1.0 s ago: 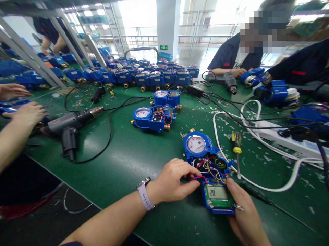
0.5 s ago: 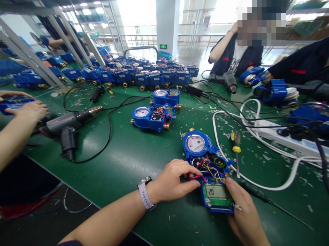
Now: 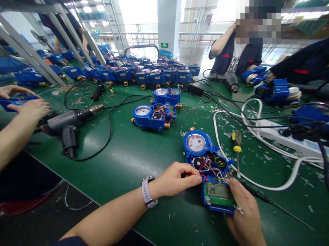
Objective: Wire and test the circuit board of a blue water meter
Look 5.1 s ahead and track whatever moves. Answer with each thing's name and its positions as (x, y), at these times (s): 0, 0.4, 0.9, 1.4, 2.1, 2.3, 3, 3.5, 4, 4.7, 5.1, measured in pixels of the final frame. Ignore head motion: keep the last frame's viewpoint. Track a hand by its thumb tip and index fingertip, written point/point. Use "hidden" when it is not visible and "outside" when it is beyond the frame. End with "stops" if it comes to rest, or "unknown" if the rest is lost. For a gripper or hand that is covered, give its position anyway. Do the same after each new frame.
left hand: (204, 180)/(200, 185) (206, 180)/(198, 185) (205, 180)/(199, 185) (204, 185)/(199, 185) (204, 186)/(198, 184) (204, 186)/(199, 185) (204, 187)/(200, 184) (199, 182)/(193, 176) (200, 183)/(200, 176) (207, 184)/(197, 182) (209, 186)/(199, 183)
right hand: (227, 178)/(219, 177) (226, 177)/(220, 179) (226, 178)/(219, 176) (225, 176)/(217, 176) (224, 177)/(218, 178) (224, 177)/(218, 179) (225, 178)/(219, 179) (229, 179)/(221, 185) (231, 180)/(226, 194) (226, 178)/(218, 183) (226, 176)/(219, 178)

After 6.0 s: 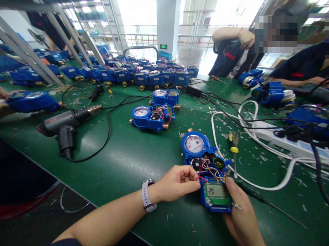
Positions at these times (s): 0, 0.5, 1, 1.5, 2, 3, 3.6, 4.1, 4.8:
left hand: (208, 188)/(195, 184) (206, 186)/(194, 184) (198, 185)/(194, 184) (197, 185)/(194, 183) (195, 185)/(195, 183) (205, 180)/(194, 184) (206, 179)/(194, 183) (207, 180)/(194, 184) (207, 182)/(194, 185)
right hand: (223, 176)/(215, 178) (224, 179)/(217, 186) (224, 181)/(220, 193) (224, 181)/(220, 192) (223, 185)/(218, 189) (225, 181)/(218, 189) (225, 183)/(221, 192) (223, 178)/(211, 180) (223, 175)/(212, 179)

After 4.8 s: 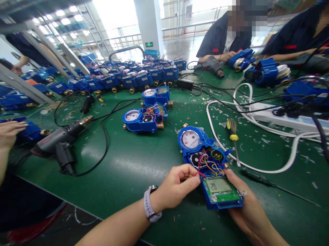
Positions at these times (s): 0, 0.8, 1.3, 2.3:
blue water meter with LCD circuit board: (207, 166) (205, 164) (202, 160) (200, 154)
left hand: (206, 178)/(195, 182) (205, 181)/(195, 185) (199, 182)/(198, 185) (199, 164)/(207, 150)
right hand: (223, 167)/(213, 172) (221, 169)/(215, 178) (251, 172)/(240, 169) outside

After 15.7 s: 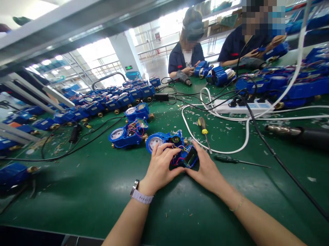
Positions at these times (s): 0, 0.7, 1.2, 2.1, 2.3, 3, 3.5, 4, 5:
left hand: (182, 167)/(180, 151) (185, 174)/(176, 155) (188, 178)/(178, 160) (182, 169)/(183, 179) (182, 165)/(185, 172) (181, 165)/(181, 173) (183, 166)/(182, 173) (181, 163)/(179, 171) (180, 162)/(181, 168)
right hand: (187, 166)/(192, 141) (188, 171)/(194, 149) (187, 176)/(194, 148) (191, 167)/(196, 148) (190, 168)/(196, 148) (189, 170)/(196, 149) (189, 169)/(195, 150) (190, 167)/(197, 148) (189, 169)/(197, 148)

